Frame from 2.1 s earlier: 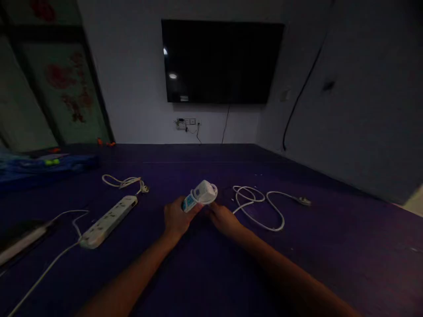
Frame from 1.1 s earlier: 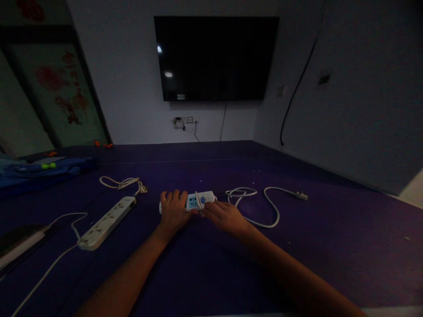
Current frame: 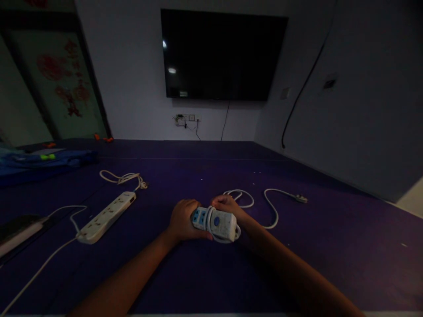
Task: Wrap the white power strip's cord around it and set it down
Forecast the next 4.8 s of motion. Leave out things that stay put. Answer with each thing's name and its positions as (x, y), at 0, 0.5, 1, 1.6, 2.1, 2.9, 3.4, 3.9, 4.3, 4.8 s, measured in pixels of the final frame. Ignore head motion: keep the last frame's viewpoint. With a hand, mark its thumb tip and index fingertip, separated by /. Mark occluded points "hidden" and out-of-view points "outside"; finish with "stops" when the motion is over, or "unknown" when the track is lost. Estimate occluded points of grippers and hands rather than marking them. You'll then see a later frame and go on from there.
white power strip with blue sockets and cord: (210, 220) (194, 194) (202, 194) (205, 207) (199, 204) (203, 192) (201, 193) (200, 193) (202, 195) (205, 194)
left hand: (215, 242)/(202, 215) (196, 200)/(190, 199) (194, 195)/(196, 191) (197, 198)/(215, 211) (192, 195)/(210, 207) (200, 200)/(200, 203) (200, 203)/(192, 192) (200, 203)/(188, 187) (201, 204)/(191, 191) (204, 212)/(193, 194)
right hand: (211, 204)/(212, 210) (196, 214)/(195, 209) (203, 206)/(201, 201) (216, 192)/(217, 206) (212, 193)/(213, 211) (203, 204)/(214, 208) (201, 206)/(211, 205) (199, 209)/(207, 209) (204, 200)/(209, 212) (207, 199)/(208, 210)

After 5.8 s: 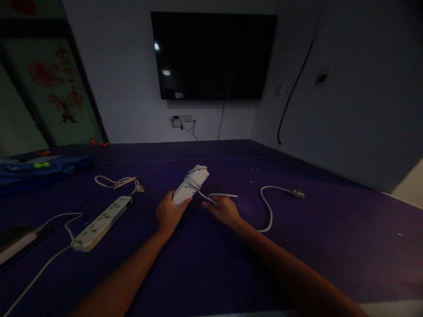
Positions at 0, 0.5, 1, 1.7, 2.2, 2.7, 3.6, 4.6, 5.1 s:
white power strip with blue sockets and cord: (190, 186) (194, 188) (201, 193) (202, 193) (196, 205) (193, 211) (176, 194) (179, 199) (187, 204)
left hand: (189, 198)/(177, 193) (188, 200)/(180, 197) (188, 201)/(186, 199) (196, 205)/(191, 198) (196, 204)/(198, 208) unknown
right hand: (204, 202)/(210, 208) (201, 204)/(205, 211) (202, 199)/(203, 208) (207, 195)/(211, 210) (205, 198)/(211, 210) (202, 202)/(206, 214) (241, 184)/(239, 183) (260, 188)/(263, 184) (205, 203)/(201, 190)

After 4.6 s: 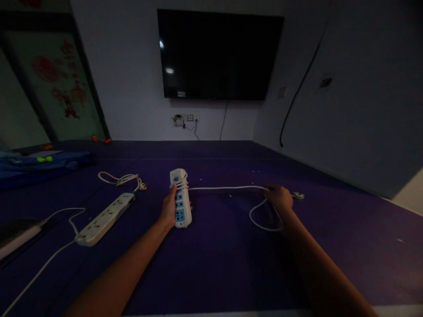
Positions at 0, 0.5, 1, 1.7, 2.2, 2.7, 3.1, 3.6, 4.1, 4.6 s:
white power strip with blue sockets and cord: (180, 197) (189, 203) (196, 193) (195, 196) (202, 198) (202, 193) (199, 192) (204, 192) stops
left hand: (177, 185)/(185, 195) (185, 190)/(193, 201) (199, 198)/(189, 191) (198, 205)/(184, 190) (202, 208)/(193, 187) (197, 207)/(195, 195) (191, 206)/(190, 193) (191, 205)/(196, 191) (197, 210)/(197, 190) (196, 209)/(197, 187)
right hand: (261, 190)/(265, 186) (206, 203)/(203, 190) (208, 202)/(206, 205) (198, 215)/(201, 216) (205, 210)/(205, 215) (201, 202)/(206, 204) (199, 205)/(205, 210) (198, 203)/(202, 207) (201, 201)/(201, 203) (202, 202)/(201, 201)

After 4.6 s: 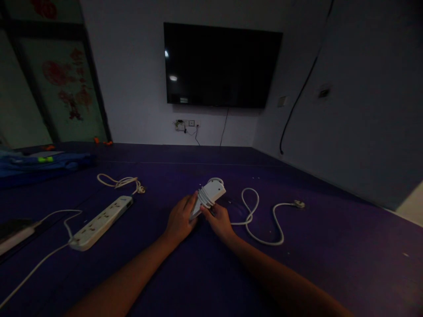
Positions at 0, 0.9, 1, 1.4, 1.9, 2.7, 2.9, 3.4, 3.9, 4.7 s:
left hand: (195, 214)/(197, 192) (193, 210)/(202, 194) (195, 210)/(202, 194) (200, 212)/(192, 198) (195, 208)/(188, 199) (193, 208)/(189, 204) (194, 208)/(190, 205) (199, 210)/(196, 199) (198, 210)/(194, 205) (196, 207)/(187, 197)
right hand: (201, 208)/(200, 206) (204, 203)/(207, 220) (204, 203)/(207, 219) (207, 203)/(207, 216) (199, 209)/(206, 216) (200, 208)/(204, 211) (201, 207)/(205, 210) (203, 207)/(203, 203) (202, 208)/(204, 209) (201, 207)/(204, 214)

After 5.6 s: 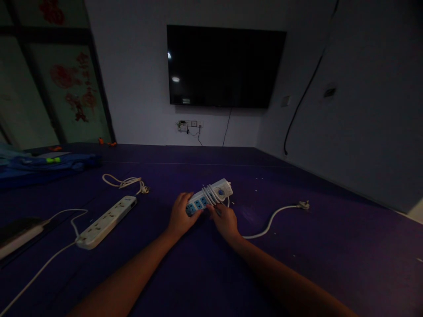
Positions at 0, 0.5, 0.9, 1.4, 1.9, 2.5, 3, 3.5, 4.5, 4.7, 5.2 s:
white power strip with blue sockets and cord: (208, 197) (207, 197) (207, 198) (207, 198) (207, 196) (212, 199) (213, 199) (209, 201) (205, 193) (200, 187) (192, 186)
left hand: (199, 209)/(194, 195) (199, 210)/(194, 199) (199, 211)/(195, 200) (197, 209)/(193, 198) (196, 207)/(194, 197) (196, 209)/(199, 201) (205, 217)/(198, 198) (204, 216)/(200, 208) (197, 206)/(188, 193) (196, 202)/(184, 191) (189, 198)/(178, 189)
right hand: (209, 205)/(210, 215) (208, 207)/(207, 209) (207, 207)/(207, 210) (208, 208)/(210, 212) (206, 207)/(211, 213) (208, 205)/(207, 214) (208, 205)/(209, 204) (204, 211)/(207, 209) (201, 209)/(208, 210) (203, 209)/(210, 212) (203, 211)/(207, 215)

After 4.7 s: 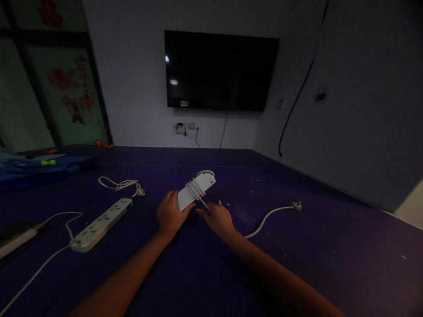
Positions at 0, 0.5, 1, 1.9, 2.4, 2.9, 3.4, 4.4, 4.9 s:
white power strip with blue sockets and cord: (196, 189) (188, 188) (197, 202) (215, 234) (205, 253) (206, 208) (188, 187) (210, 207) (217, 213)
left hand: (191, 204)/(180, 193) (185, 200)/(174, 191) (190, 211)/(185, 196) (202, 248)/(199, 230) (187, 257)/(189, 253) (197, 221)/(198, 220) (186, 200)/(180, 194) (204, 225)/(198, 201) (211, 237)/(199, 203)
right hand: (198, 211)/(205, 214) (199, 213)/(203, 217) (201, 214)/(205, 216) (211, 232)/(215, 216) (214, 233)/(216, 231) (200, 214)/(196, 217) (207, 223)/(189, 211) (202, 225)/(194, 214) unknown

